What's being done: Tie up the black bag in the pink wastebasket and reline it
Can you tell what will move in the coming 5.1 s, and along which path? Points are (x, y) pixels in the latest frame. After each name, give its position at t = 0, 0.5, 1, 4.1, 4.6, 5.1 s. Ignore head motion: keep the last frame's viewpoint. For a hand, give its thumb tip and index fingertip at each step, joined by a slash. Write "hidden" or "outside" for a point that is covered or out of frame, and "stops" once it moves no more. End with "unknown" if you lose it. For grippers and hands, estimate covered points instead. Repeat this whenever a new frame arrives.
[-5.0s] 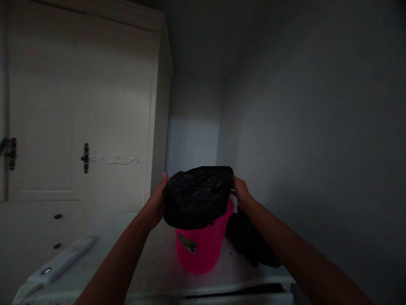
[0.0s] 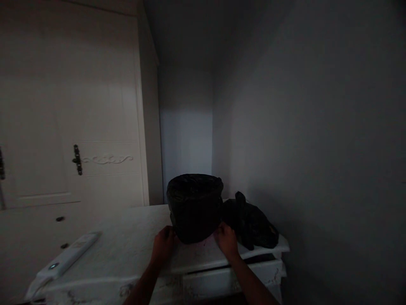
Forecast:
left hand: (172, 229)/(176, 232) (173, 229)/(176, 233) (172, 229)/(176, 233) (173, 229)/(176, 232) (173, 229)/(176, 233) (176, 229)/(172, 217)

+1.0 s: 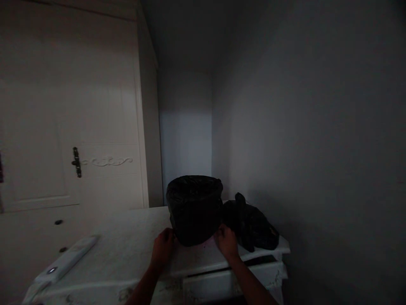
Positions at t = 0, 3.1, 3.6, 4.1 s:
left hand: (172, 231)/(176, 235) (172, 231)/(176, 235) (172, 231)/(176, 235) (175, 231)/(172, 219)

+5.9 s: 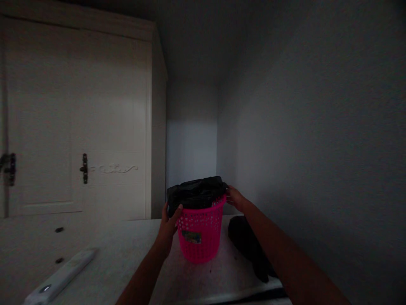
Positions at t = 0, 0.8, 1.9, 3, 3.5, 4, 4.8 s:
black plastic bag: (196, 194) (192, 197) (118, 205) (130, 237) stops
black plastic bag: (247, 245) (247, 245) (247, 245) (259, 252) (244, 216) (219, 157) (213, 199)
pink plastic wastebasket: (200, 231) (200, 231) (200, 231) (199, 228) (202, 231) (202, 233) (214, 246)
left hand: (180, 204)/(170, 201) (193, 212)/(182, 200) (131, 242)/(131, 230) (200, 223)/(205, 207) (195, 226)/(206, 216) (196, 227)/(206, 218) (198, 197)/(199, 179)
right hand: (223, 187)/(220, 188) (199, 177)/(190, 168) (191, 171)/(188, 167) (262, 249)/(251, 243) unknown

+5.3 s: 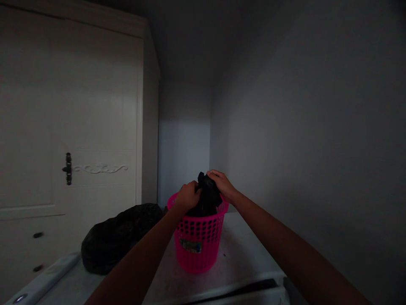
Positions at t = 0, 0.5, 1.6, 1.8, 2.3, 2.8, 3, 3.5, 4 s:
black plastic bag: (204, 198) (202, 197) (202, 198) (203, 194) (203, 192) (197, 228) (201, 230) (202, 225) (208, 222)
left hand: (200, 190)/(199, 188) (191, 185)/(191, 185) (190, 191)/(188, 195) (200, 188)/(194, 189) (184, 176)/(182, 175) unknown
right hand: (207, 173)/(209, 179) (215, 189)/(213, 191) (219, 186)/(214, 183) (210, 187)/(206, 180) (225, 179)/(225, 171) (267, 212)/(250, 203) (276, 217)/(245, 198) (231, 218)/(227, 203) (234, 210)/(226, 202)

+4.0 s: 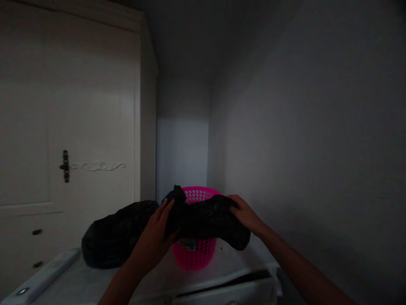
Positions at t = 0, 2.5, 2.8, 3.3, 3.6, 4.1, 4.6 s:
black plastic bag: (203, 219) (192, 225) stops
left hand: (176, 226)/(174, 204) (173, 250)/(175, 239) (170, 252)/(173, 243) (170, 249)/(172, 243) stops
right hand: (230, 207)/(223, 200) (215, 236)/(212, 235) (233, 243)/(232, 237) (233, 244)/(234, 236) (232, 244)/(233, 236) (231, 242)/(235, 232) (229, 240)/(234, 231)

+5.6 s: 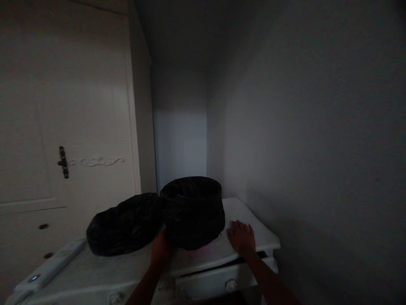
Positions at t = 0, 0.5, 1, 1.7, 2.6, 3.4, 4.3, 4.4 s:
left hand: (170, 236)/(173, 228) (170, 236)/(173, 229) (170, 236)/(173, 230) (169, 235)/(173, 230) (170, 236)/(173, 230) (170, 235)/(173, 230) (160, 230)/(162, 225) (156, 229)/(159, 224)

